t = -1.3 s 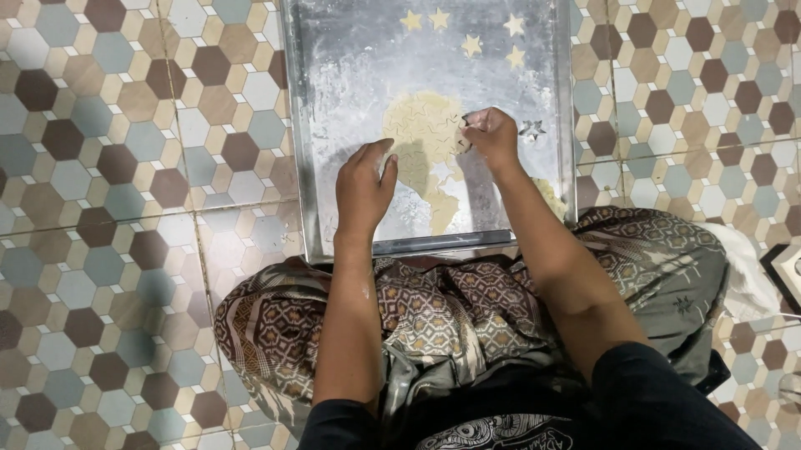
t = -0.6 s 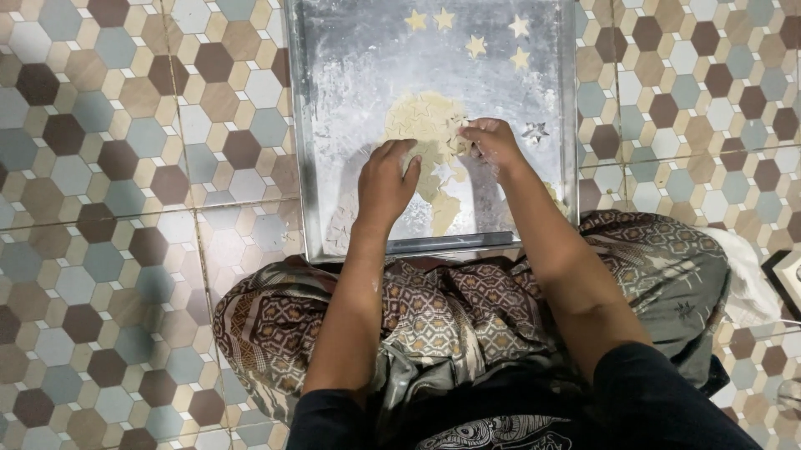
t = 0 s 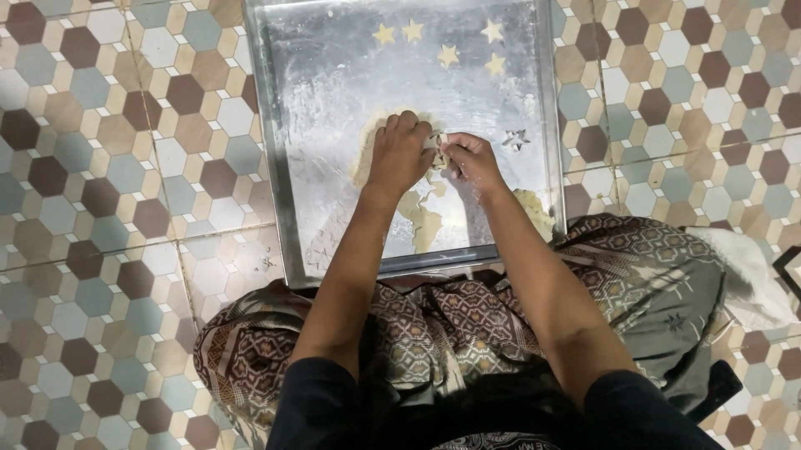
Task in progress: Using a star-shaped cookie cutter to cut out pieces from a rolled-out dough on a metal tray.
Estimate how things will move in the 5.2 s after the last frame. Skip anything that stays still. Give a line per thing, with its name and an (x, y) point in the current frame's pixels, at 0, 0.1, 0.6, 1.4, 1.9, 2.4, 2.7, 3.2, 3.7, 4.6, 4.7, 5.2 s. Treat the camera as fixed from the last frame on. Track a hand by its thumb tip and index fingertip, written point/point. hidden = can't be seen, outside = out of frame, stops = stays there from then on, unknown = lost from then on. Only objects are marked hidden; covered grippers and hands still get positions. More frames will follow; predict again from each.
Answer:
rolled-out dough sheet: (405, 169) (408, 170) (406, 177) (407, 162) (405, 155) (402, 152) (402, 144) (396, 149) (393, 146) (401, 162) stops
star-shaped dough piece: hidden hidden hidden (409, 106) (310, 37) stops
star-shaped dough piece: hidden hidden hidden hidden hidden hidden hidden hidden hidden (457, 113) (456, 119) (354, 39)
left hand: (430, 152)/(428, 137) (431, 152)/(426, 140) (423, 150)/(424, 144) (406, 111)/(403, 108) (380, 184)/(368, 171) (420, 194)/(413, 164) (447, 186)/(429, 161) (432, 169)/(429, 163) (416, 163)/(413, 160) (432, 183)/(412, 141) (431, 183)/(412, 141) (368, 226)/(338, 190)
right hand: (446, 146)/(441, 145) (445, 145)/(440, 144) (437, 157)/(440, 141) (441, 159)/(443, 143) (440, 156)/(443, 144) (441, 161)/(444, 156) (451, 148)/(446, 147) (459, 133)/(459, 132) (443, 123)/(443, 138) (456, 119)/(462, 126) (455, 122)/(462, 129) (405, 44)/(410, 44)

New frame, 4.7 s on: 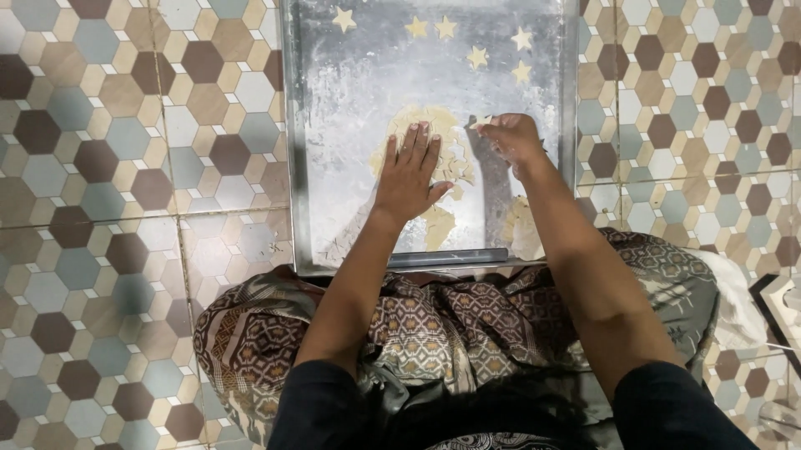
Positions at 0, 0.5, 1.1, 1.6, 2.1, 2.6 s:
star-shaped dough piece: (481, 122) (393, 30) stops
left hand: (451, 183)/(436, 140) (395, 219)/(367, 180) (388, 195)/(370, 164) (390, 193)/(374, 162) (404, 155)/(396, 137) (444, 194)/(424, 150)
right hand: (481, 125)/(487, 133) (445, 41)/(449, 42) (442, 125)/(447, 120) (436, 134)/(440, 124) (439, 130)/(448, 124) (447, 138)/(451, 124)

